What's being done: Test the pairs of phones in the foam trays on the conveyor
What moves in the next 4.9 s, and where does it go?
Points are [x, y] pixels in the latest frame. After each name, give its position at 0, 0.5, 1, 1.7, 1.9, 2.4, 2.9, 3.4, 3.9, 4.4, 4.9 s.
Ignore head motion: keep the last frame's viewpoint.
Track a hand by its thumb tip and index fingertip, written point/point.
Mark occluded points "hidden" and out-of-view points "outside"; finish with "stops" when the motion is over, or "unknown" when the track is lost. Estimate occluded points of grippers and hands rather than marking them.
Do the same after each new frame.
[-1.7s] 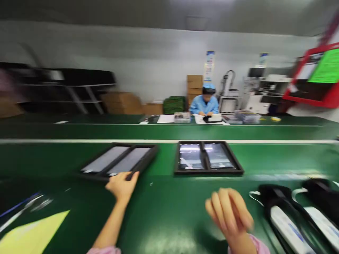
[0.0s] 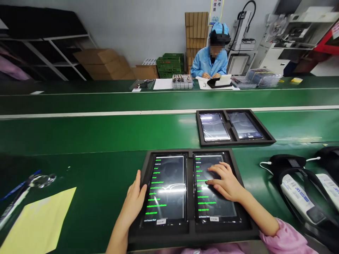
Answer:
left hand: [144, 181]/[138, 170] [144, 193]/[135, 178] [148, 196]/[152, 183] [156, 195]/[161, 187] [176, 174]/[174, 178] [182, 171]/[177, 172] [177, 163]/[177, 164] [176, 157]/[176, 162] [178, 157]/[182, 158] [173, 157]/[176, 157] [174, 169]/[181, 157]
right hand: [214, 184]/[206, 184] [214, 192]/[206, 195] [222, 183]/[212, 182] [221, 174]/[214, 175] [215, 161]/[213, 160] [216, 163]/[214, 163] [223, 156]/[218, 160] [224, 153]/[223, 158] [215, 154]/[223, 158] [211, 157]/[220, 153] [213, 178]/[217, 155]

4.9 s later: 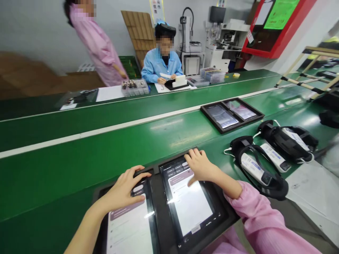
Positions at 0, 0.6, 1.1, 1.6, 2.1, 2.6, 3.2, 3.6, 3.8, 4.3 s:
left hand: [142, 194]/[149, 176] [144, 195]/[154, 198] [147, 190]/[154, 197] [147, 187]/[152, 191] [150, 194]/[153, 191] [142, 223]/[152, 190] [100, 215]/[123, 179] [141, 197]/[146, 174] [110, 219]/[124, 215] [56, 190]/[70, 188]
right hand: [188, 184]/[187, 158] [207, 172]/[202, 169] [207, 170]/[201, 168] [207, 170]/[199, 164] [205, 167]/[199, 163] [199, 180]/[194, 187] [176, 202]/[166, 190] [182, 174]/[185, 178] [191, 157]/[197, 165] [175, 176]/[165, 188]

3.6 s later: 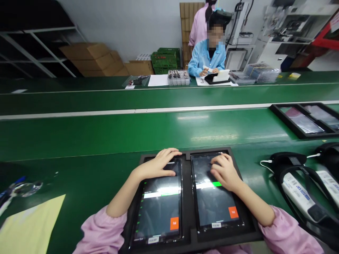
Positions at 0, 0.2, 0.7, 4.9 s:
left hand: [173, 173]/[180, 156] [161, 181]/[170, 182] [122, 145]/[130, 147] unknown
right hand: [212, 168]/[213, 173] [224, 155]/[228, 165] [218, 168]/[207, 174] [236, 139]/[238, 144]

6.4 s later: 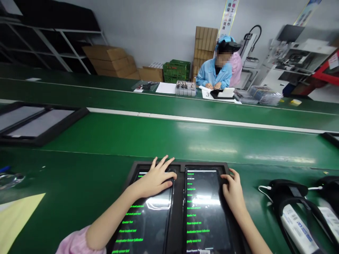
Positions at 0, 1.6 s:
black foam tray with two phones: [179, 210] [185, 138]
left hand: [174, 181]/[175, 180] [153, 146]/[153, 140]

